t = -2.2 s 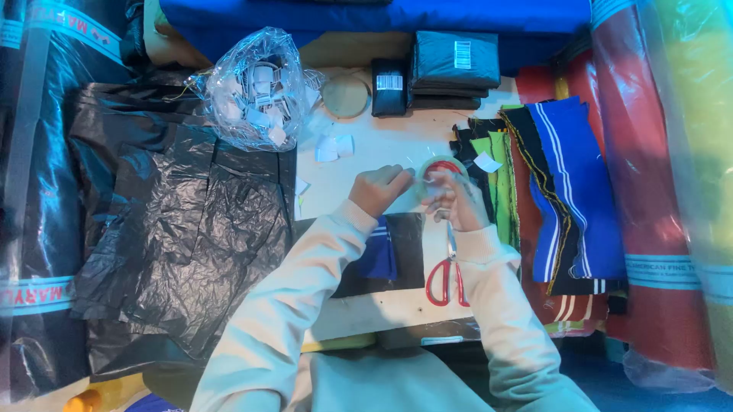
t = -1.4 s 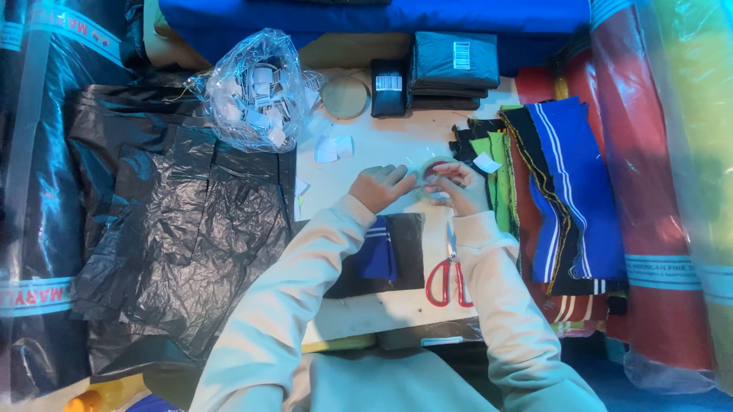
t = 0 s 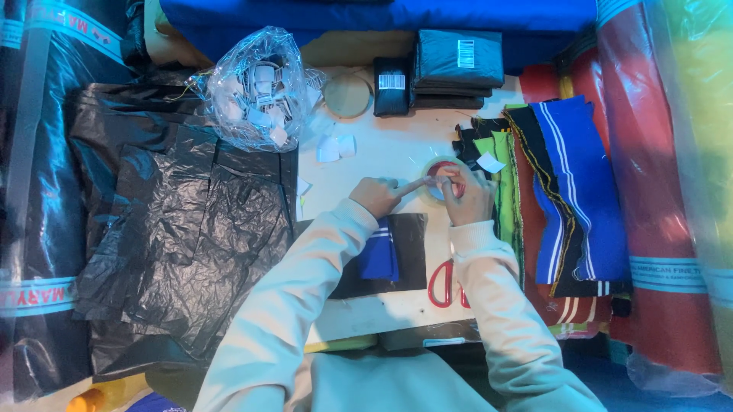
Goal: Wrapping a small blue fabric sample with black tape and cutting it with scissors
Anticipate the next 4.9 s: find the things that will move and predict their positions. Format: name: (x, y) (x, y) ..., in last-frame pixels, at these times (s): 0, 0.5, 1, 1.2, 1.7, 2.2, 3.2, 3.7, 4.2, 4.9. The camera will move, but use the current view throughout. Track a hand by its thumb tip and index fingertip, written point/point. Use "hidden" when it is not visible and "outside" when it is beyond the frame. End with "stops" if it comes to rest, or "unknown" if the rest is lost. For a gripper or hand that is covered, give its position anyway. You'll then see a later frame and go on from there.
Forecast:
clear tape roll with red core: (442, 180) (444, 180) (444, 169) (441, 163) stops
left hand: (401, 196)/(403, 195) (411, 208)/(405, 197) (410, 203)/(413, 191) (403, 199)/(411, 188) (373, 261)/(367, 224) (356, 260)/(348, 235) (365, 258)/(341, 222) (368, 258)/(357, 231) (372, 260)/(366, 233) (380, 259)/(374, 232)
right hand: (446, 181)/(447, 172) (472, 224)/(486, 212) (468, 210)/(473, 194) (467, 202)/(472, 186) (403, 253)/(403, 241) (385, 249)/(389, 244) (390, 230)/(390, 225) (394, 242)/(395, 236) (415, 243)/(431, 230) (409, 244)/(421, 229)

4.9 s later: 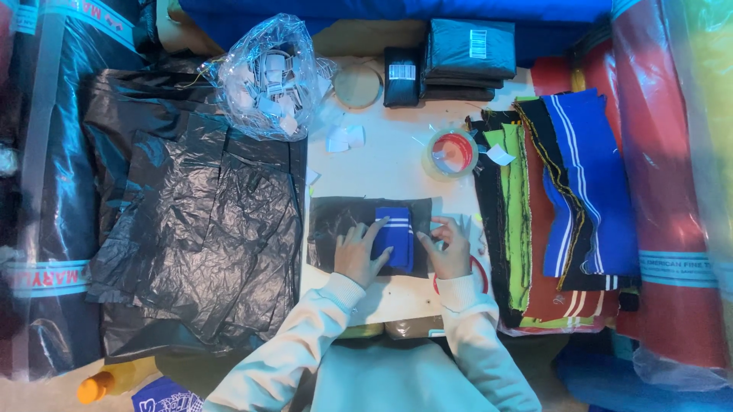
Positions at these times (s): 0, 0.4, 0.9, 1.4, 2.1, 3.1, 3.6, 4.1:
small black plastic wrapping sheet: (372, 236) (366, 235) (364, 234) (369, 234) (372, 233) (394, 238) (388, 234) (384, 232)
left hand: (390, 248)/(385, 222) (386, 249)/(380, 220) (379, 253)/(365, 221) (382, 252)/(368, 223) (387, 251)/(374, 221) (376, 221)/(373, 199) (386, 213)/(392, 191) (378, 251)/(372, 252)
right hand: (419, 235)/(431, 220) (398, 235)/(410, 217) (408, 231)/(416, 211) (415, 233)/(422, 207) (411, 217)/(417, 212) (420, 260)/(429, 261) (379, 303)/(369, 308) (405, 245)/(401, 235)

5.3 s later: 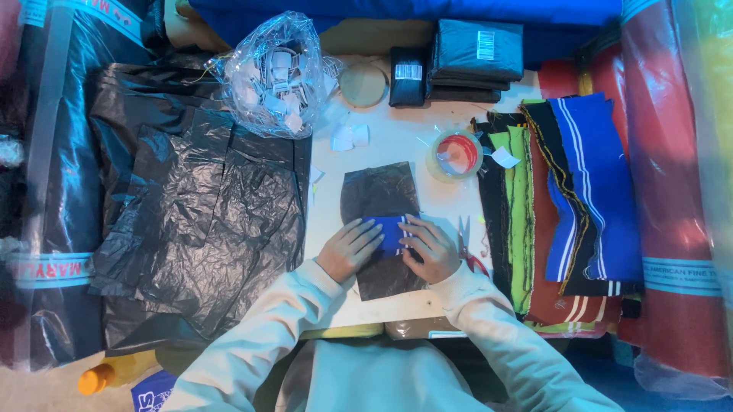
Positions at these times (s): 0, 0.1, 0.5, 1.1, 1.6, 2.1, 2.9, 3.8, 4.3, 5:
left hand: (377, 248)/(383, 238) (376, 249)/(382, 237) (370, 240)/(371, 223) (384, 248)/(383, 240) (385, 235)/(394, 216) (384, 235)/(397, 221) (382, 238)/(385, 234) (380, 239)/(389, 220) (369, 223)/(380, 218) (386, 296)/(377, 272)
right hand: (402, 244)/(400, 241) (400, 248)/(399, 244) (415, 218)/(417, 208) (415, 229)/(419, 224) (407, 232)/(410, 234) (395, 228)/(392, 198) (399, 242)/(422, 209) (406, 235)/(426, 227) (407, 246)/(394, 247) (407, 237)/(396, 238)

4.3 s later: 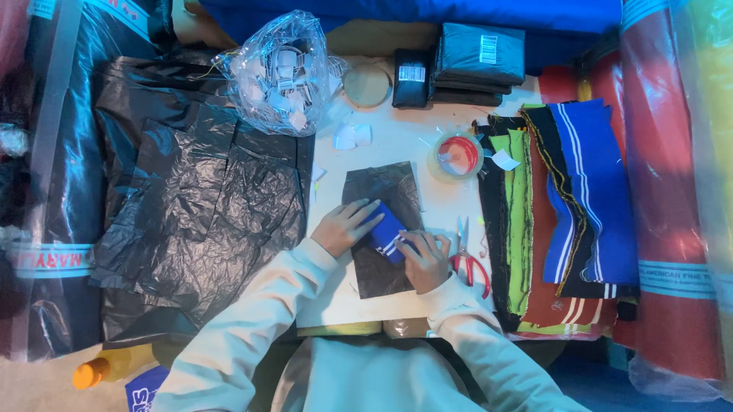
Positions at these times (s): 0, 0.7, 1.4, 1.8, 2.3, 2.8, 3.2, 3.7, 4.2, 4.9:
small black plastic wrapping sheet: (384, 231) (383, 228) (383, 221) (385, 221) (384, 209) stops
left hand: (370, 221)/(381, 216) (385, 294)/(377, 270) (381, 263)/(372, 261) (373, 254)/(370, 254) (366, 235)/(352, 235) (375, 236)/(358, 214) (375, 235)/(369, 213) (377, 236)/(381, 220) (375, 225)/(367, 217) (371, 220)/(363, 214)
right hand: (407, 245)/(395, 245) (407, 235)/(396, 236) (392, 290)/(391, 236) (405, 259)/(393, 236) (406, 229)/(412, 231) (404, 223)/(416, 230) (405, 223)/(415, 221) (405, 235)/(413, 219) (408, 217)/(410, 212) (396, 228)/(416, 196)

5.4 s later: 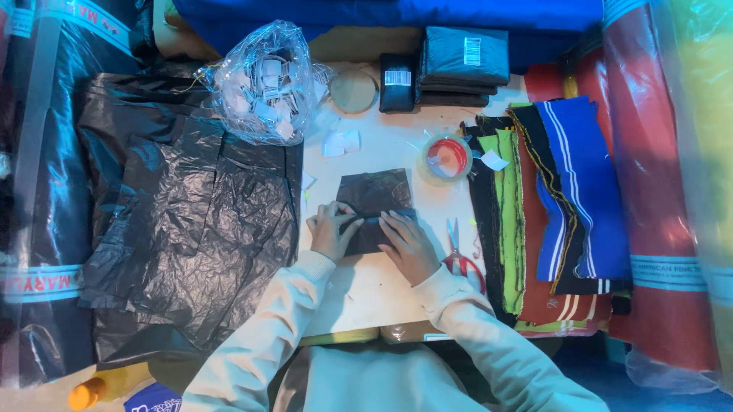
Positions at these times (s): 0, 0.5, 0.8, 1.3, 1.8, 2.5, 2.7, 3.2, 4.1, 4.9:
left hand: (362, 222)/(357, 222) (350, 223)/(345, 222) (350, 221)/(343, 217) (381, 248)/(377, 220) (373, 266)/(377, 226) (381, 262)/(379, 225) (379, 263)/(380, 228) (380, 259)/(385, 232) (362, 234)/(363, 222) (356, 214)/(349, 211)
right hand: (379, 244)/(379, 222) (387, 237)/(378, 217) (388, 235)/(387, 218) (388, 236)/(389, 218) (391, 231)/(392, 224) (376, 198)/(364, 188) (375, 193)/(370, 171) (370, 199)/(374, 198) (376, 207)/(376, 208) (376, 230)/(378, 214)

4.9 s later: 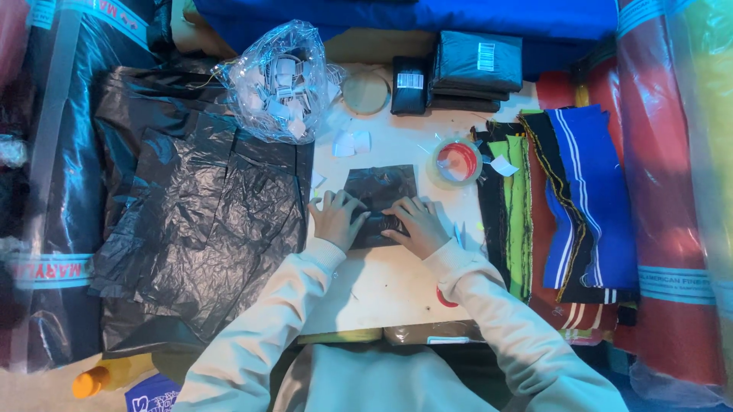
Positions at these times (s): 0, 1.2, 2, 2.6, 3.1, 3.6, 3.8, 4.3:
small black plastic wrapping sheet: (380, 207) (382, 211) (390, 229) (386, 235) (386, 238) (392, 251) (389, 250) (385, 247)
left hand: (365, 215)/(358, 211) (388, 177)/(381, 174) (397, 229)/(400, 225) (384, 248)/(393, 237) (380, 256)/(386, 248) (383, 252)/(389, 246) (379, 240)/(383, 237) (375, 231)/(373, 231)
right hand: (385, 231)/(387, 215) (386, 232)/(392, 216) (408, 249)/(408, 233) (400, 242)/(392, 235) (404, 250)/(394, 239) (412, 252)/(406, 244) (406, 242)/(399, 238) (398, 237)/(394, 230)

